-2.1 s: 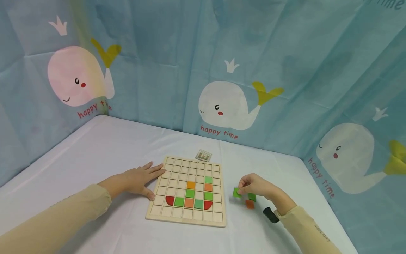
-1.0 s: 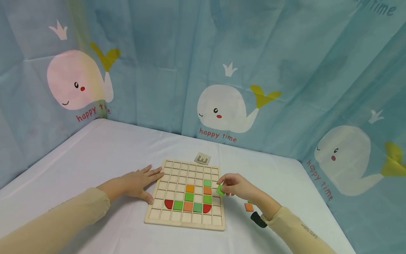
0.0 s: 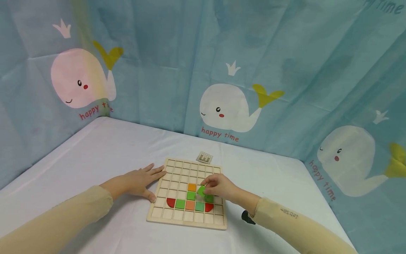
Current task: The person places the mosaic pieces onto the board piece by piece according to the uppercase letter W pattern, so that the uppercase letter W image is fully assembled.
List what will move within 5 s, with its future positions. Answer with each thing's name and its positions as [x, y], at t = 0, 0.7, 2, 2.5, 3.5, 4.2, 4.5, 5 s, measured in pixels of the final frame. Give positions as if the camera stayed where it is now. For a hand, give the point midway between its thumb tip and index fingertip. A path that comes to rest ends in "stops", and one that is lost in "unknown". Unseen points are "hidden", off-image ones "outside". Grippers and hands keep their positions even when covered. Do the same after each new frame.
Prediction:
green square tile: [201, 190] [189, 191] [175, 192] stops
right hand: [197, 191] [185, 191] [170, 192] [167, 192] [189, 182] [223, 167] [233, 165] [244, 178]

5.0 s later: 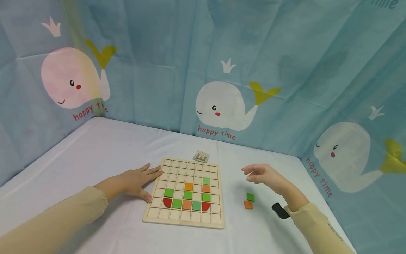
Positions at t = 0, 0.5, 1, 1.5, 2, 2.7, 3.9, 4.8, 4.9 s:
orange square tile: [248, 205] [248, 205] [248, 205] [248, 205] [246, 203] [244, 189] [229, 180] [214, 178] [212, 178]
right hand: [241, 176] [244, 197] [244, 205] [245, 207] [244, 205] [242, 194] [226, 179] [210, 177] [209, 177]

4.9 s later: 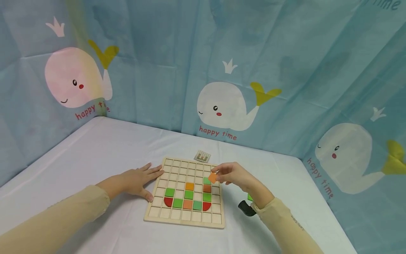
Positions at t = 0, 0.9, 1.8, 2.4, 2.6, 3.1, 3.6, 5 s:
orange square tile: [213, 178] [196, 182] [184, 183] [176, 183] [174, 183] stops
right hand: [210, 177] [193, 182] [180, 182] [171, 182] [169, 182] [166, 184] [169, 180] [226, 169]

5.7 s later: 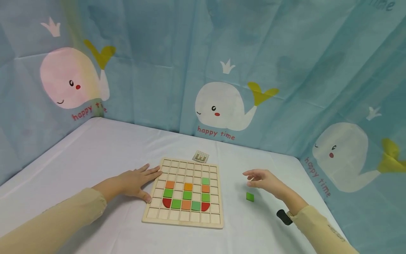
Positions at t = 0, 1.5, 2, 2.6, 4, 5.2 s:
green square tile: [250, 197] [250, 194] [250, 186] [237, 179] [206, 173] [185, 179]
right hand: [242, 180] [246, 198] [245, 189] [234, 181] [203, 172] [181, 177]

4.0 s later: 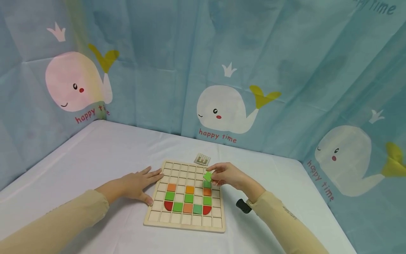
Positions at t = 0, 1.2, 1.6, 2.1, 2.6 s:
green square tile: [208, 176] [186, 182] [180, 180] [177, 177] [173, 180]
right hand: [205, 175] [183, 180] [176, 178] [172, 174] [169, 178]

